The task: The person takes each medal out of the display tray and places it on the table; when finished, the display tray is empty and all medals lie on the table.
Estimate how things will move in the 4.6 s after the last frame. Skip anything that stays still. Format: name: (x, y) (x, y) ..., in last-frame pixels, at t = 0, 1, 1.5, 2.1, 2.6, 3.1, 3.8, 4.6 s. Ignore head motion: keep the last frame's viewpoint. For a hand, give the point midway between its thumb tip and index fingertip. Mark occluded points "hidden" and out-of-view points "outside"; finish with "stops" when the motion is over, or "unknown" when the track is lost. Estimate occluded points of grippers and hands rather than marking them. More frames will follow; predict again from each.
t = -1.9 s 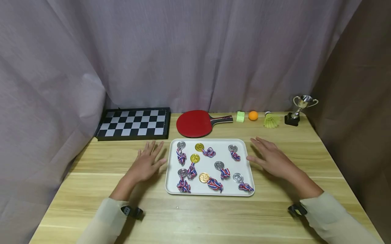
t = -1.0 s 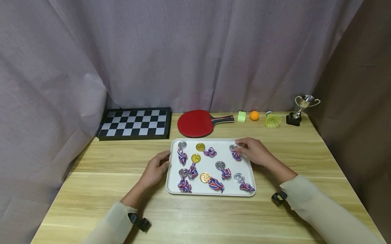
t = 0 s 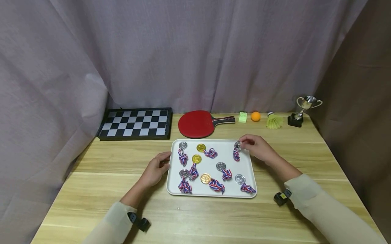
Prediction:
silver medal with striped ribbon: (238, 147) (263, 141) (258, 142) (257, 143) (262, 143) stops
right hand: (245, 143) (266, 135) (261, 139) (261, 137) (263, 135) (242, 149) (226, 163) (227, 165)

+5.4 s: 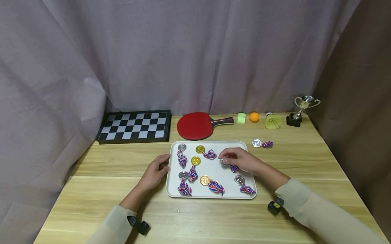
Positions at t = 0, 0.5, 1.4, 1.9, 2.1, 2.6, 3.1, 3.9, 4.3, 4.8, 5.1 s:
silver medal with striped ribbon: (225, 164) (239, 153) (279, 138) (277, 140) stops
right hand: (228, 159) (242, 148) (283, 136) (281, 137) (280, 137) (282, 134) (282, 134) (246, 170) (242, 177) (245, 179) (248, 174)

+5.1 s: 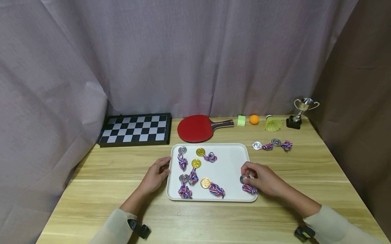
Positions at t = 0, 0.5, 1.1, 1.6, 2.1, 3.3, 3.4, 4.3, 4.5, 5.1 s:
silver medal with striped ribbon: (245, 180) (250, 173) (278, 151) (302, 142) (297, 142) stops
right hand: (248, 177) (252, 167) (280, 146) (303, 138) (300, 140) (302, 136) (302, 135) (259, 155) (244, 162) (214, 177)

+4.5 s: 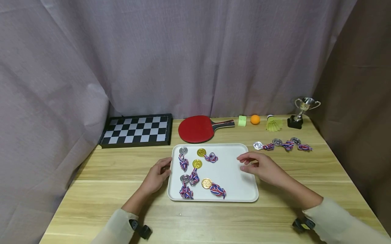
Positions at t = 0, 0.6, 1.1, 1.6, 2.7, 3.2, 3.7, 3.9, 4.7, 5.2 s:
bronze medal with striped ribbon: (208, 184) (208, 184) (208, 184) (209, 184) (242, 162) (265, 161) (263, 160) (263, 160) (264, 162) (266, 163)
right hand: (245, 162) (215, 177) (212, 183) (214, 183) (247, 159) (268, 157) (267, 157) (267, 157) (256, 152) (227, 156)

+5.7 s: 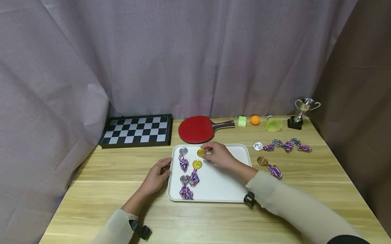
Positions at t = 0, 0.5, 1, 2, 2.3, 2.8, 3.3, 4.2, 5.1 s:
gold medal with striped ribbon: (202, 153) (202, 153) (203, 154) (234, 153) (256, 154) (284, 159) stops
right hand: (208, 152) (207, 152) (208, 155) (236, 150) (259, 150) (286, 154) (286, 157) (287, 155) (244, 156)

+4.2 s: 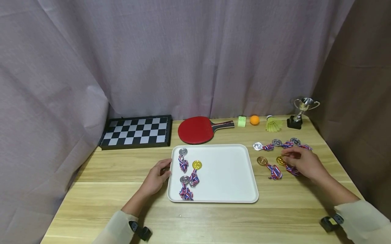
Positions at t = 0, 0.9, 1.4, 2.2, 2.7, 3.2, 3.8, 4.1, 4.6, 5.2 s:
gold medal with striped ribbon: (197, 166) (197, 166) (197, 166) (196, 166) (199, 167) (205, 159) (232, 154) (262, 152) (303, 158) (304, 159)
right hand: (286, 155) (244, 156) (217, 164) (201, 165) (204, 167) (207, 157) (235, 151) (265, 149) (304, 153) (308, 157)

